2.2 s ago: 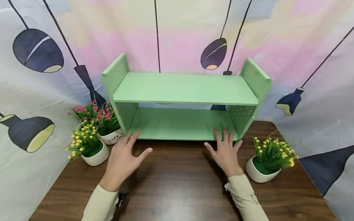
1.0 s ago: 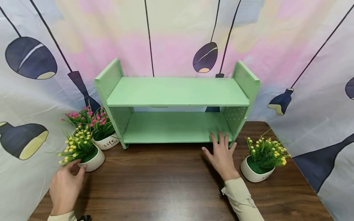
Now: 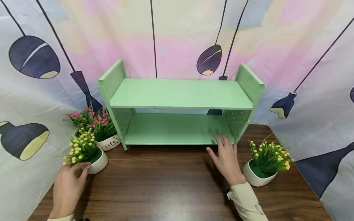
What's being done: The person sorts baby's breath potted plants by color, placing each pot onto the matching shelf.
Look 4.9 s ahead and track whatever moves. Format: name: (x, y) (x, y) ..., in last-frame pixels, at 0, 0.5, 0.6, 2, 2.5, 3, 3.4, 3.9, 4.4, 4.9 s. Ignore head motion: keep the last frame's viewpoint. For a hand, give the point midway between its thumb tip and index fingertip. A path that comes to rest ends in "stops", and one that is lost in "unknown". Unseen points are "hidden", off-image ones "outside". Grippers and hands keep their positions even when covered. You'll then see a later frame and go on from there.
yellow baby's breath in white pot: (90, 155) (90, 155) (90, 155) (89, 155) (89, 155) (90, 156) (92, 160) (98, 164) (108, 167) (111, 164)
left hand: (84, 167) (88, 167) (88, 168) (81, 164) (84, 165) (85, 168) (86, 173) (93, 179) (100, 182) (109, 176)
right hand: (207, 142) (221, 130) (225, 126) (255, 84) stops

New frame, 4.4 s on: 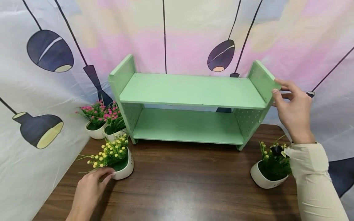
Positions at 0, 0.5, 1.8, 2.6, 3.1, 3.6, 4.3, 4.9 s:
yellow baby's breath in white pot: (117, 160) (120, 158) (136, 154) (140, 154) (145, 154) (147, 152) (148, 152) (150, 146)
left hand: (109, 174) (117, 170) (133, 167) (135, 166) (137, 164) (136, 161) (138, 162) (139, 158)

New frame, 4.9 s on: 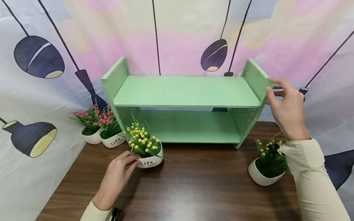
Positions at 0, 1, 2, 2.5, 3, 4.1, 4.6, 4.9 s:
yellow baby's breath in white pot: (147, 149) (152, 129) (158, 125) stops
left hand: (136, 161) (140, 139) (147, 131) (146, 130) (144, 130) (101, 139) (104, 140) (105, 140)

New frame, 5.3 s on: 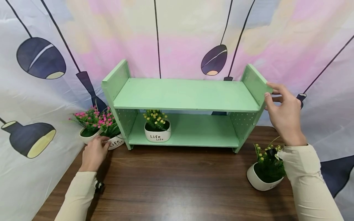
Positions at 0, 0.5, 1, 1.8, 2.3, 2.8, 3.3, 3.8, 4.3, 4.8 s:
pink baby's breath in white pot: (111, 131) (111, 132) (111, 137) (111, 146) (109, 151) (111, 157) (116, 159) (120, 158) (129, 159) (136, 159)
left hand: (105, 141) (104, 142) (103, 148) (100, 157) (99, 163) (101, 171) (105, 171) (109, 173) (117, 173) (124, 173)

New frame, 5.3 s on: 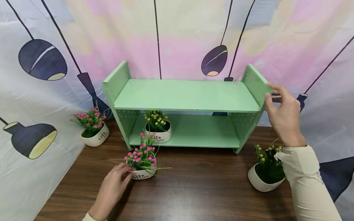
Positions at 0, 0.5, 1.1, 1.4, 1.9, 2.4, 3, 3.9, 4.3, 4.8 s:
pink baby's breath in white pot: (142, 160) (143, 161) (147, 158) (146, 153) (144, 144) (142, 123) (147, 95) (151, 79) (152, 78) (155, 77)
left hand: (130, 174) (131, 175) (131, 172) (129, 168) (126, 160) (123, 141) (128, 112) (134, 92) (135, 91) (139, 89)

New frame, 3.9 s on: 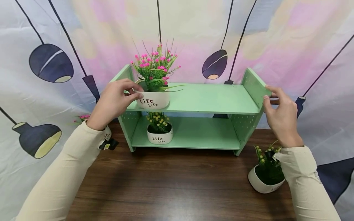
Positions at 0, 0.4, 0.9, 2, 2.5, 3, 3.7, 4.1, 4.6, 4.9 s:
left hand: (137, 94) (138, 92) (142, 90) (100, 106) (90, 129) (90, 135) (94, 136) (94, 138) stops

